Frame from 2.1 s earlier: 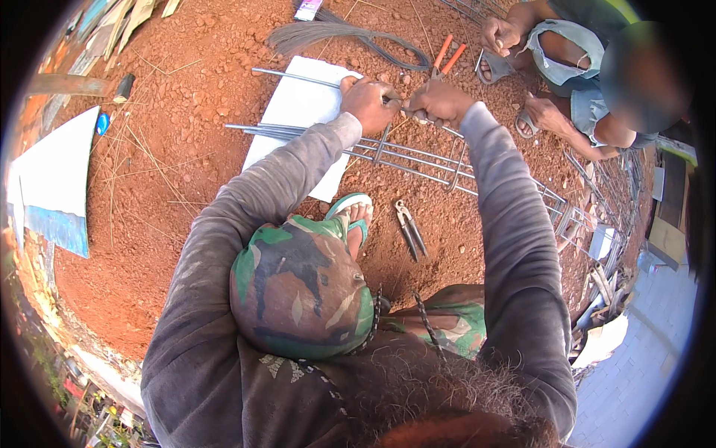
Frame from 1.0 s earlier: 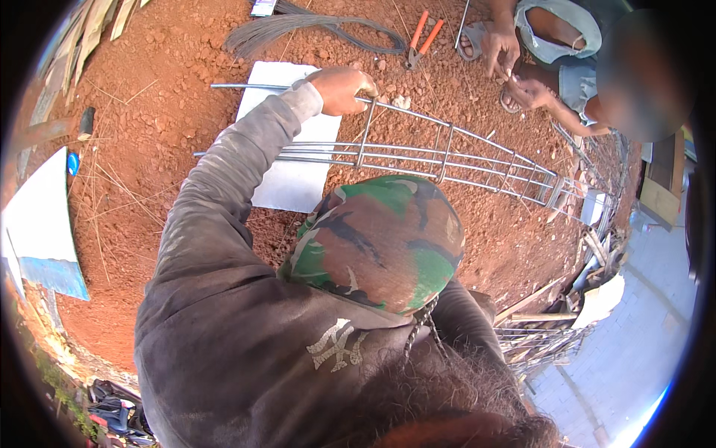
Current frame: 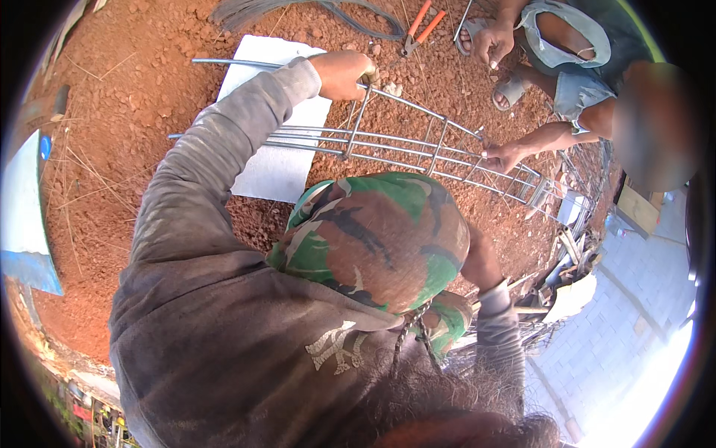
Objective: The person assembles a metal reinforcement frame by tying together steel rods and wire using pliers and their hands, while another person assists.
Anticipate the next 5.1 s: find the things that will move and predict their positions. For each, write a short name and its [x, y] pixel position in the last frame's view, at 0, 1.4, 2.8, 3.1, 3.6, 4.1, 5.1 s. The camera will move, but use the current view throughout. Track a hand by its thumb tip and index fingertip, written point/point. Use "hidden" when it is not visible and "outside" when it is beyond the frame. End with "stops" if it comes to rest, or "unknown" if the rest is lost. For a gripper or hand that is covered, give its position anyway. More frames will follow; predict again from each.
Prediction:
right hand: [447, 238]/[449, 213] [439, 80]/[441, 63] [445, 113]/[467, 108] [451, 95]/[456, 68] [441, 95]/[470, 79] [453, 100]/[449, 69] [438, 87]/[455, 73]

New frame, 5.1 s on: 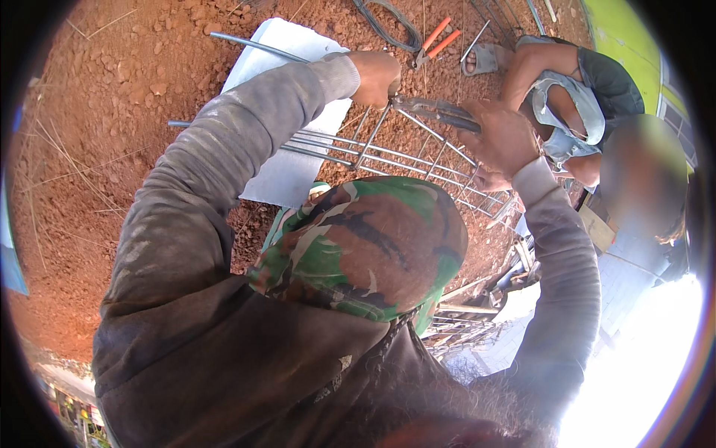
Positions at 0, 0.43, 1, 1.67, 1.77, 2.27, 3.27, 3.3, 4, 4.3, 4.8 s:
dark metal pliers: [432, 110] [416, 130] [420, 163] [384, 182] [379, 185] [356, 197] [358, 204] stops
looped bundle of tie wire: [386, 21] [386, 21] [386, 21] [386, 21] [386, 21] [386, 21] outside outside [464, 142] [481, 236] [430, 142]
steel rebar cage: [435, 158] [421, 163] [440, 180] stops
left hand: [374, 101]/[379, 98] [375, 104]/[380, 94] [406, 113]/[400, 98] [395, 151]/[387, 144] [377, 167]/[368, 162] [135, 189]/[139, 181] [343, 10]/outside [342, 8]/outside [404, 87]/[474, 88] [387, 117]/[457, 118] [361, 88]/[430, 73]
right hand: [459, 119]/[475, 109] [433, 154]/[427, 165] [415, 205]/[412, 193] [383, 248]/[385, 229] [380, 248]/[382, 230] [370, 238]/[372, 219] [410, 267]/[412, 251] [411, 266]/[412, 252] [460, 186]/[457, 182] [449, 207]/[444, 204] [471, 267]/[463, 265]

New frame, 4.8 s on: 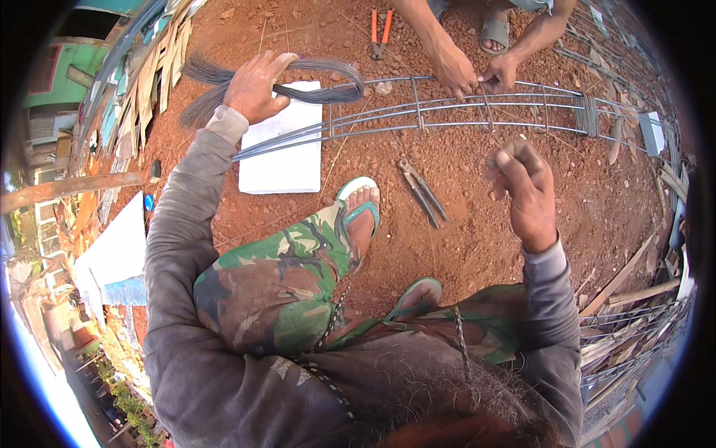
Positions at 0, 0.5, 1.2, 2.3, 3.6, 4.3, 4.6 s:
looped bundle of tie wire: [274, 78] [225, 82] [220, 93] stops
thin strand of tie wire: [492, 160] [537, 255] [494, 302] [557, 196] [567, 131] [427, 117] [415, 129]
left hand: [281, 91]/[294, 54] [236, 88]/[241, 66] [461, 148]/[450, 206] [535, 195]/[531, 205] [562, 128]/[568, 136] [361, 34]/[369, 39] [342, 45]/[346, 50]
right hand: [504, 153]/[499, 162] [551, 259]/[547, 261] [504, 310]/[514, 301] [604, 171]/[595, 139] [577, 126]/[587, 107] [459, 164]/[460, 171] [456, 177]/[446, 195]

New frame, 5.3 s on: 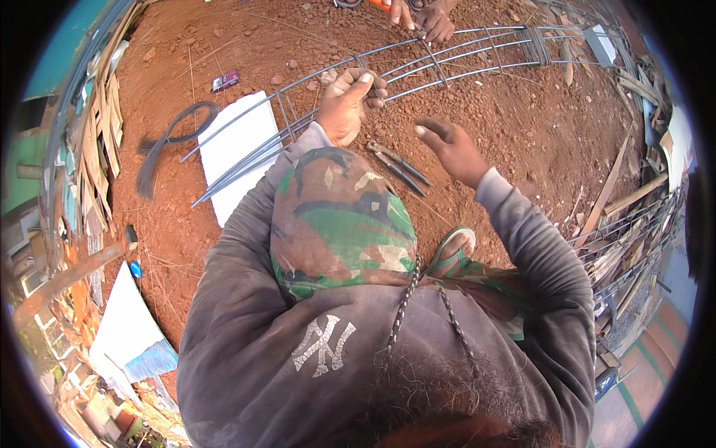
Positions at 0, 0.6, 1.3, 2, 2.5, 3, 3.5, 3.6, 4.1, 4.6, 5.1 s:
thin strand of tie wire: [394, 103] [393, 119] [386, 119] [390, 112] [386, 115] [382, 117] [382, 114] [382, 114] [383, 117] [390, 115] [390, 103]
left hand: [367, 78]/[372, 77] [376, 105]/[373, 105] [373, 107]/[368, 110] [384, 98]/[375, 103] [383, 99]/[370, 107] [383, 100]/[373, 106] [382, 103]/[369, 109] [384, 102]/[372, 107] [383, 103]/[370, 108] [386, 103]/[373, 108] [387, 106]/[376, 107]
right hand: [421, 128]/[417, 124] [407, 134]/[399, 133] [401, 135]/[396, 131] [399, 127]/[398, 125] [388, 129]/[388, 127] [380, 127]/[379, 126] [387, 127]/[388, 124] [384, 127]/[384, 123] [385, 132]/[384, 127] [400, 124]/[397, 123] [398, 96]/[397, 93]

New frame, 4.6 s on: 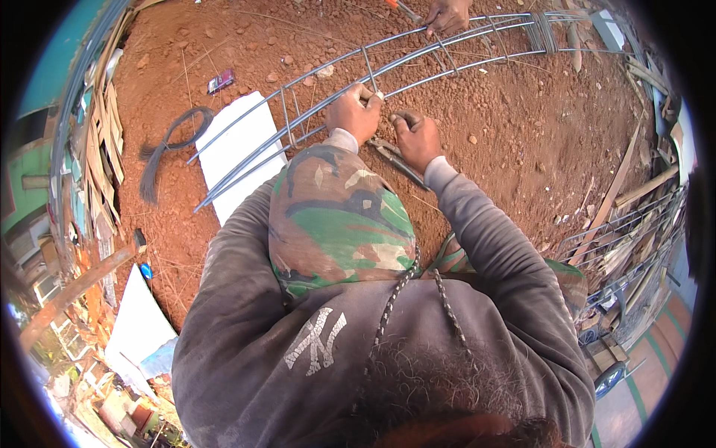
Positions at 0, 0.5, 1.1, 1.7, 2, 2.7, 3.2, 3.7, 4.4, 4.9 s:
left hand: [380, 97]/[368, 102] [382, 100]/[371, 102] [384, 104]/[372, 104] [386, 107]/[381, 105] [375, 108]/[380, 101] [389, 103]/[388, 94] [379, 105]/[375, 46] [380, 101]/[373, 39] [385, 102]/[369, 41] [386, 104]/[354, 37]
right hand: [397, 118]/[394, 116] [393, 88]/[392, 85] [395, 95]/[391, 86] [394, 128]/[390, 124] [378, 124]/[374, 116] [398, 107]/[403, 109] [410, 128]/[411, 121] [383, 111]/[386, 102] [389, 109]/[391, 106] [406, 175]/[418, 151]

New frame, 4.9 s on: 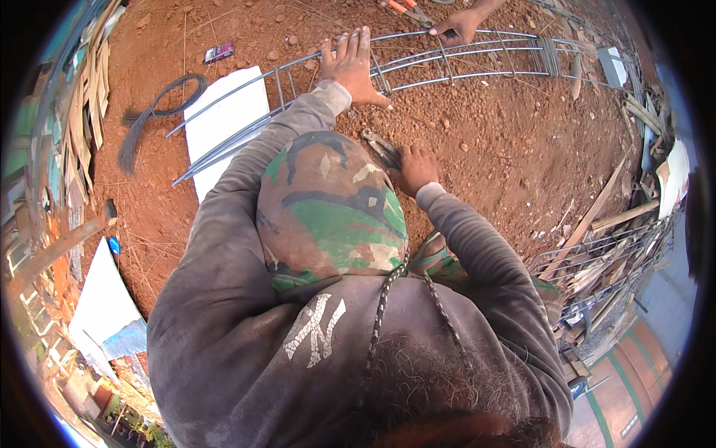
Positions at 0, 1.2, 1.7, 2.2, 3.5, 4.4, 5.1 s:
dark metal pliers: [386, 153] [412, 98] [408, 103] [412, 109] [404, 127] [418, 114] [417, 120]
left hand: [384, 100]/[366, 29] [389, 100]/[383, 45] stops
right hand: [391, 174]/[406, 151] [453, 118]/[440, 91] [448, 119]/[443, 96] [440, 125]/[454, 124] [422, 145]/[416, 160] [432, 138]/[456, 136] [440, 149]/[449, 125]

